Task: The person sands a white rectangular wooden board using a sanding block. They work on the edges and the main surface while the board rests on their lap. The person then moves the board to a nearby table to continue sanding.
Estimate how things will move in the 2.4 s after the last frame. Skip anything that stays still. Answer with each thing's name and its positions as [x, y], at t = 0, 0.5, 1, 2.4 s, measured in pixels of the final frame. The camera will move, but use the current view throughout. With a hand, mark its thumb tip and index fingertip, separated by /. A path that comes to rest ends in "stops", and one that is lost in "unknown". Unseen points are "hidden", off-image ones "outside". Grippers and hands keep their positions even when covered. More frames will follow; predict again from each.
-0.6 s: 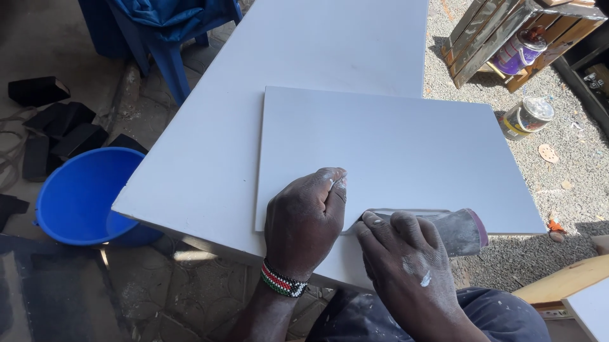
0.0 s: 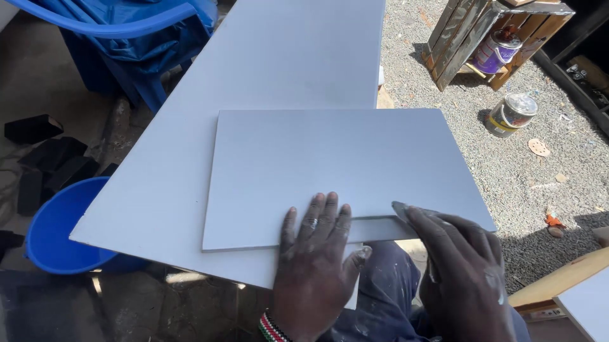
white rectangular wooden board: [338, 173] [373, 156] [322, 130] [297, 93]
grey sandpaper sanding block: [419, 219] [525, 154] [429, 79] [326, 138]
left hand: [368, 249]/[349, 207] [340, 183]/[292, 144] [247, 192]/[202, 219] [193, 167]/[201, 181]
right hand: [438, 246]/[407, 213] [510, 182]/[477, 153] [424, 69]/[414, 69] [287, 177]/[286, 132]

